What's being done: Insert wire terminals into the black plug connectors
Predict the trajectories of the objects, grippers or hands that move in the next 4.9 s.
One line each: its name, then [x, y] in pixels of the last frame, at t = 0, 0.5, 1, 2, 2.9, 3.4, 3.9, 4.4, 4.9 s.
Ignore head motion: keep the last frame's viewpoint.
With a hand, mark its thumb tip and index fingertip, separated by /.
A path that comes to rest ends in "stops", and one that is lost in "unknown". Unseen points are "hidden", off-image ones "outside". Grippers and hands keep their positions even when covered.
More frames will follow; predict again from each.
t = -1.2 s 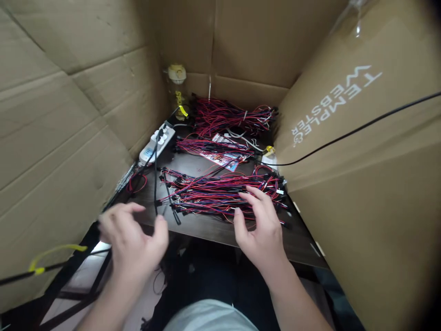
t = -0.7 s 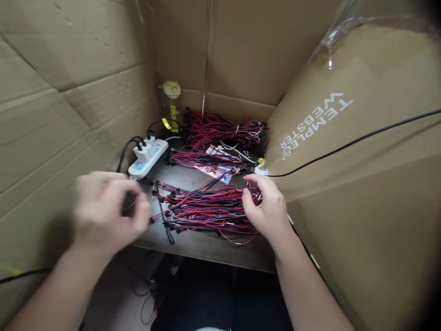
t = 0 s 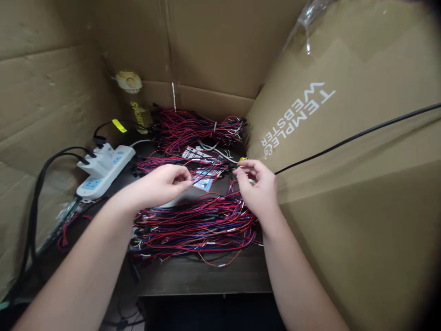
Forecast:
multicolored wire harness with black plug: [210, 175] [217, 192] [212, 200] [215, 208] [213, 202] [210, 199] [214, 200] stops
left hand: [194, 184]/[190, 189] [202, 197]/[197, 201] [207, 199]/[202, 208] [209, 215]/[213, 218] [214, 196]/[211, 201] [211, 192]/[207, 197] [214, 205]/[214, 204] [215, 203]/[217, 201] [221, 201]/[215, 199]
right hand: [236, 170]/[237, 165] [232, 188]/[229, 186] [220, 200]/[219, 202] [222, 208]/[222, 216] [219, 211]/[218, 223] [216, 210]/[213, 215] [218, 209]/[219, 218] stops

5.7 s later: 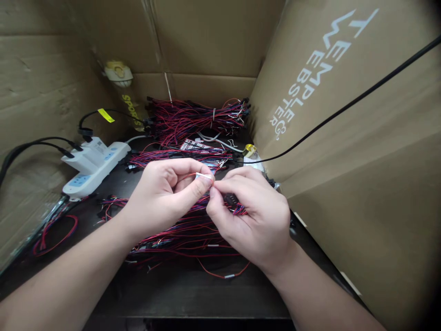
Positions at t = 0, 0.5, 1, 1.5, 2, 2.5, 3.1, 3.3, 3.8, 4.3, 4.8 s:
multicolored wire harness with black plug: [213, 183] [215, 183] [212, 187] [205, 189] [204, 190] [202, 192] [205, 193] [206, 194] [210, 195] [209, 196] [208, 198]
left hand: [215, 180]/[211, 183] [216, 181]/[212, 183] [214, 189]/[210, 187] [202, 181]/[198, 188] [199, 183]/[189, 190] [192, 186]/[192, 191] [198, 193]/[200, 196] [199, 193]/[202, 196] [204, 198]/[214, 190] [205, 201]/[212, 194] [205, 200]/[201, 210]
right hand: [213, 188]/[208, 197] [215, 190]/[212, 201] [212, 196]/[210, 207] [212, 198]/[208, 211] [215, 199]/[210, 209] [214, 202]/[210, 211] [215, 204]/[211, 211] [216, 204]/[213, 211] [217, 202]/[213, 213] stops

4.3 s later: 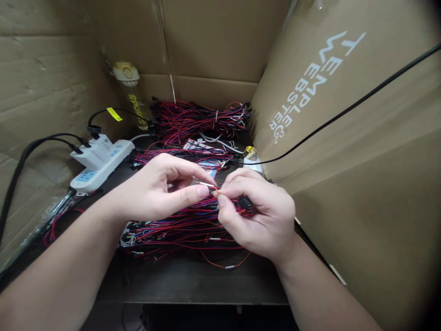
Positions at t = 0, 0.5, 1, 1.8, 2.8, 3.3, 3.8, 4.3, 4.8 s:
multicolored wire harness with black plug: [215, 191] [214, 193] [216, 195] [215, 196] [213, 198] stops
left hand: [211, 196]/[217, 190] [212, 195]/[208, 204] [215, 203]/[203, 205] [213, 199]/[207, 200] [211, 197]/[205, 205] [211, 196]/[205, 204] [211, 195]/[205, 205] stops

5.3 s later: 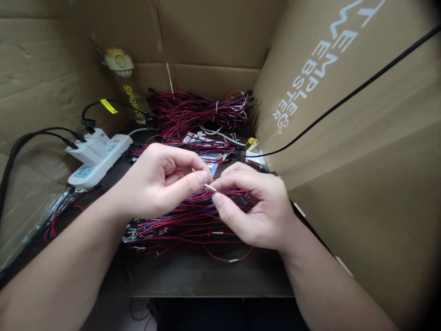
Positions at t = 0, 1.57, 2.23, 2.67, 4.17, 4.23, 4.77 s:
multicolored wire harness with black plug: [212, 188] [214, 144] [192, 147] [194, 149] [184, 152] [183, 152] hidden
right hand: [215, 196]/[214, 199] [296, 123]/[288, 138] [228, 145]/[235, 149] [232, 146]/[238, 141] [228, 157]/[226, 152] [228, 157]/[226, 151] [198, 192]/[196, 194]

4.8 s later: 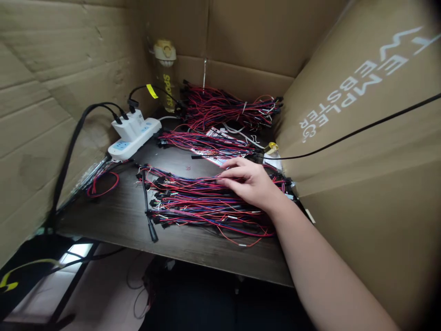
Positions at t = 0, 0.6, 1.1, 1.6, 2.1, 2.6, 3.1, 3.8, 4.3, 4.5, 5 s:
multicolored wire harness with black plug: [207, 180] [212, 164] [204, 182] [205, 163] [209, 171] [211, 160] [211, 167] [190, 185] [202, 179] [201, 176] [229, 139]
right hand: [219, 180]/[216, 182] [242, 154]/[235, 157] [218, 187]/[218, 188] [259, 156]/[256, 166] [253, 161]/[257, 171] [249, 151]/[245, 161] [237, 162]/[234, 174] [185, 201]/[196, 195] [218, 196]/[215, 194] [217, 193]/[215, 192] [251, 160]/[240, 159]

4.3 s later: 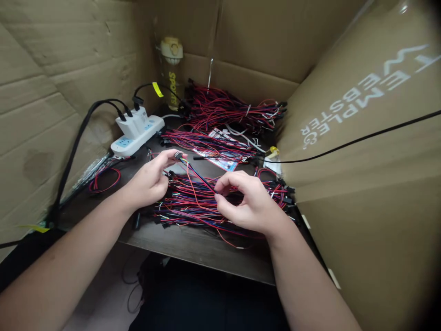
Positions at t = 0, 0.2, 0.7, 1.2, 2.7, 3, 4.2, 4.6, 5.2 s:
multicolored wire harness with black plug: [203, 181] [203, 179] [233, 144] [205, 143] [211, 172] [256, 177] [235, 171] [257, 162] [237, 172]
left hand: [167, 180]/[184, 156] [173, 174]/[183, 160] [212, 54]/[210, 79] [161, 83]/[158, 91] [170, 102]/[148, 73] [251, 183]/[256, 183] [228, 170]/[223, 171] [229, 152]/[223, 157] [213, 130]/[216, 130]
right hand: [219, 199]/[216, 197] [218, 196]/[216, 194] [253, 166]/[242, 163] [234, 176]/[229, 178] [243, 179]/[232, 171] [247, 182]/[237, 175] [241, 175]/[242, 170] [297, 162]/[309, 159] [268, 209]/[259, 180]

